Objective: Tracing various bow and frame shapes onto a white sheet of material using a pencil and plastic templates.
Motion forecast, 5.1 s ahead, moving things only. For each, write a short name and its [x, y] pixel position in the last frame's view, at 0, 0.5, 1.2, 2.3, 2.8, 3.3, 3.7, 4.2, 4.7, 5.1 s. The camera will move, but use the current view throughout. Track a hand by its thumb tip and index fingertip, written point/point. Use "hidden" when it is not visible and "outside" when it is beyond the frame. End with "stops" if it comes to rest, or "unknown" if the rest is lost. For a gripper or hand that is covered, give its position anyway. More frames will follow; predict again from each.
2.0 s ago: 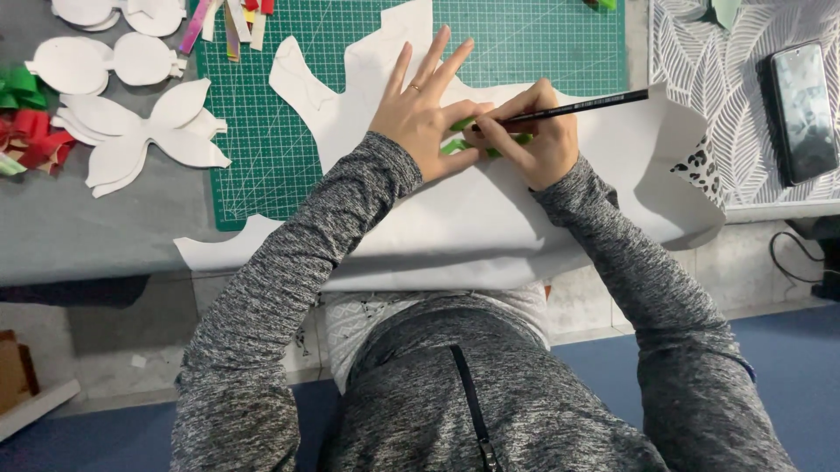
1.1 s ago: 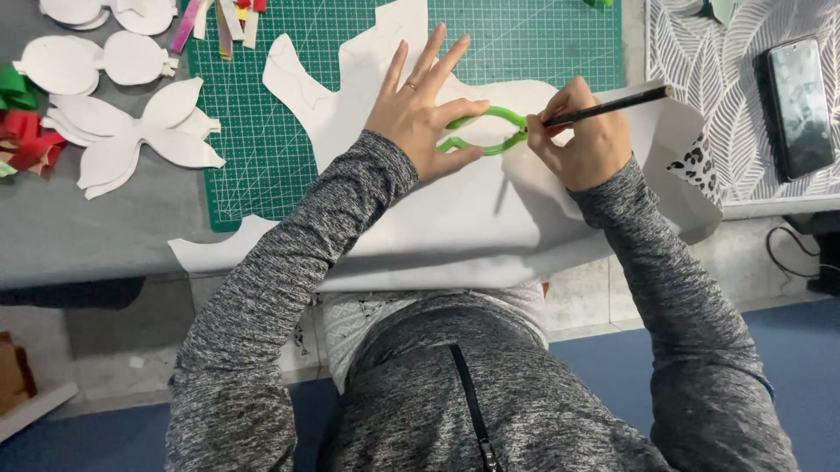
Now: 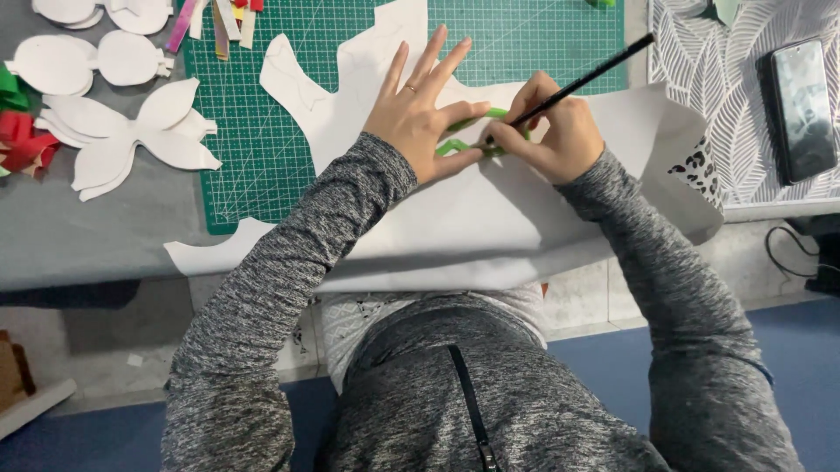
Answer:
black pencil: [567, 90] [596, 56] [533, 143] [632, 14] [587, 65] [533, 125] [483, 182] [436, 239] [419, 194] [418, 191]
green plastic bow template: [467, 135] [471, 134] [481, 132] outside outside stops
white double-ring plastic template: hidden hidden outside outside outside [396, 79] [312, 227] [251, 237] [240, 234] [240, 221]
left hand: [479, 153]/[484, 112] [478, 155]/[481, 114] [479, 158]/[477, 91] [462, 277]/[449, 209] [462, 277]/[450, 210] [462, 271]/[448, 215] [433, 252]/[415, 218] [392, 251]/[306, 182] [356, 241]/[276, 140] [359, 247]/[280, 134]
right hand: [498, 126]/[520, 115] [526, 110]/[551, 96] [496, 151]/[498, 94] outside unknown

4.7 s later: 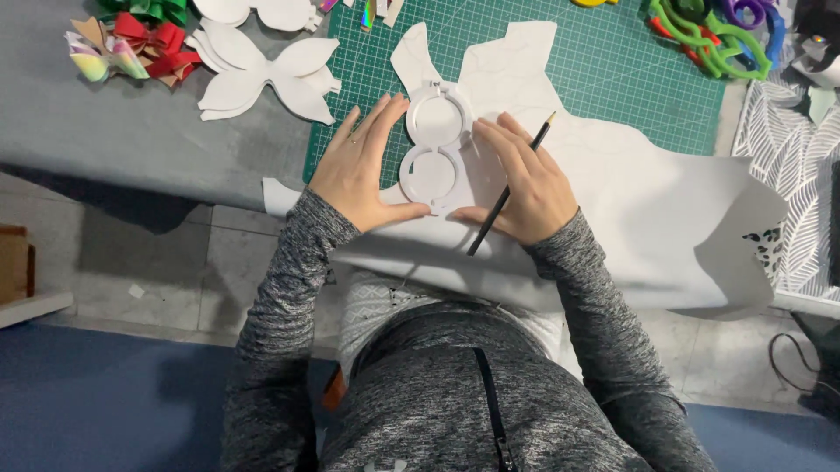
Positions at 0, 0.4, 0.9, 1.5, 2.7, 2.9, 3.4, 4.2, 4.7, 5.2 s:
white double-ring plastic template: [434, 147] [435, 136] [446, 126] [440, 132] [438, 132] [436, 134] [428, 136] [430, 131] [424, 131] [421, 139]
left hand: [428, 214]/[397, 97] [430, 220]/[403, 93] [433, 200]/[409, 82] [430, 204]/[409, 82] [424, 203]/[407, 82] [425, 205]/[407, 85] [430, 213]/[408, 85] [434, 203]/[421, 81] stops

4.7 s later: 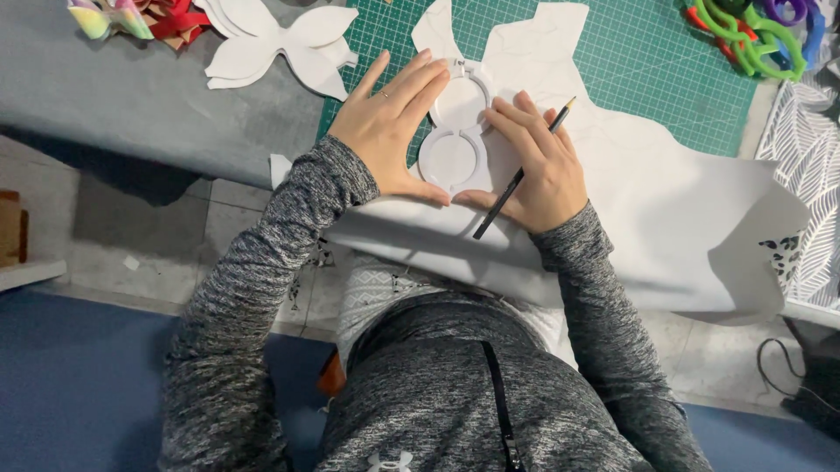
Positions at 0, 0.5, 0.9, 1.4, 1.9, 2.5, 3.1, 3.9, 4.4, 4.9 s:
black pencil: [525, 168] [527, 170] [546, 159] [585, 56] [566, 82] [546, 97] [563, 94] [567, 132] [556, 144] [532, 155]
left hand: [447, 205]/[440, 74] [449, 204]/[443, 69] [451, 203]/[452, 65] [452, 202]/[455, 64] stops
right hand: [457, 200]/[492, 112] [460, 200]/[493, 114] [494, 164]/[512, 106] [516, 61]/[537, 56] [505, 64]/[529, 67] [485, 80]/[509, 81] [497, 99]/[521, 99] [502, 120]/[527, 120] [495, 123]/[520, 127] [468, 143]/[493, 140]

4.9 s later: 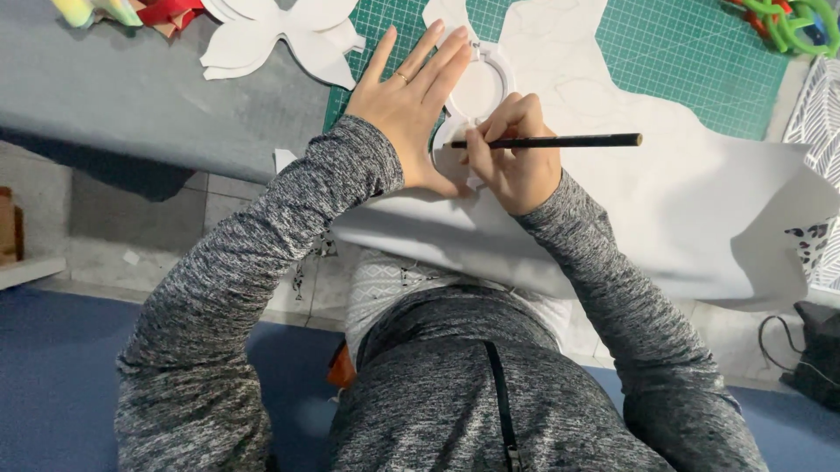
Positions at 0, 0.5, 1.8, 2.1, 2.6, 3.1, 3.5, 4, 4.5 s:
black pencil: [542, 142] [563, 140] [550, 92] [523, 91] [551, 173] [553, 171] [606, 82] [576, 50] [563, 47]
right hand: [474, 131]/[500, 127] [490, 150]/[517, 142] [495, 134]/[513, 123] [488, 134]/[506, 115] [493, 134]/[516, 137] [493, 134]/[521, 133] [524, 87]/[553, 86] [514, 73]/[539, 70] [514, 71]/[539, 62]

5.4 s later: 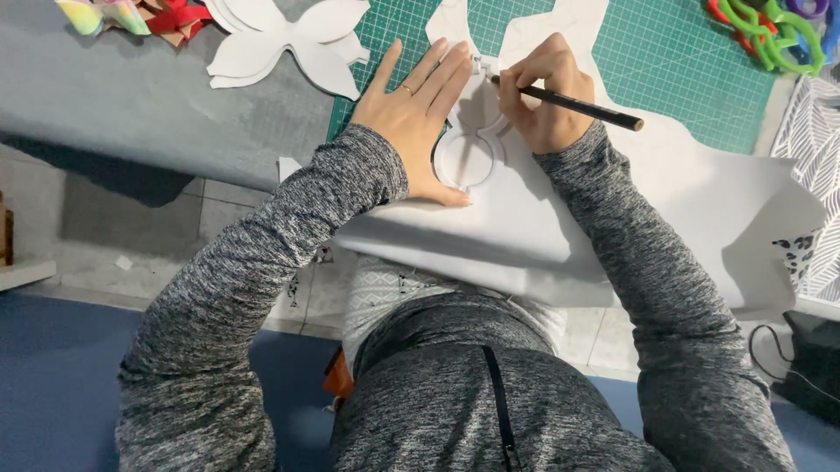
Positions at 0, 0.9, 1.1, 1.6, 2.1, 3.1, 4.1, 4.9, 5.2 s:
black pencil: [564, 101] [623, 53] [616, 37] [582, 133] [581, 135] [592, 139] [620, 94] [600, 67] [611, 66]
white double-ring plastic template: [471, 130] [405, 138] [405, 150] [410, 153] [416, 148] stops
left hand: [462, 203]/[463, 58] [398, 204]/[379, 68] [411, 197]/[376, 69] [430, 235]/[398, 91] [430, 233]/[394, 89] [429, 235]/[396, 91] [430, 230]/[410, 101] stops
right hand: [507, 69]/[529, 72] [551, 39]/[567, 24] [536, 47]/[555, 36] [499, 122]/[523, 123] [498, 122]/[522, 124] [508, 121]/[533, 123] [527, 82]/[549, 86] [512, 55]/[535, 59] [524, 56]/[547, 60]

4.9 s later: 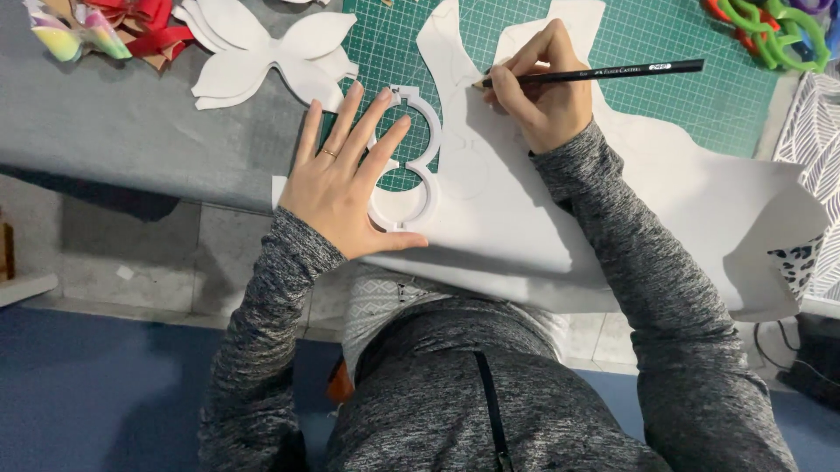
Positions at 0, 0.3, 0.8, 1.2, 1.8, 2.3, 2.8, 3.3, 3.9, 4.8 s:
black pencil: [589, 75] [601, 73] [594, 77] [623, 117] [568, 213] [568, 212] [569, 213] [629, 193] [605, 249] [631, 246]
white double-ring plastic template: [403, 164] [403, 164] [403, 164] [403, 164] [403, 164] [403, 164] [403, 164] [403, 164] [399, 141] [474, 153]
left hand: [426, 242]/[402, 117] [426, 241]/[402, 119] [425, 241]/[403, 119] [423, 237]/[404, 121] [426, 236]/[411, 117] [425, 236]/[411, 118] [425, 237]/[411, 117] [414, 240]/[403, 113] [410, 215]/[363, 108] [456, 200]/[417, 112]
right hand: [501, 66]/[524, 69] [513, 65]/[536, 69] [511, 66]/[532, 70] [514, 108]/[540, 109] [486, 191]/[509, 192] [485, 194]/[509, 195] [490, 191]/[514, 194] [567, 159]/[588, 158] [584, 206]/[589, 182] [617, 200]/[642, 176]

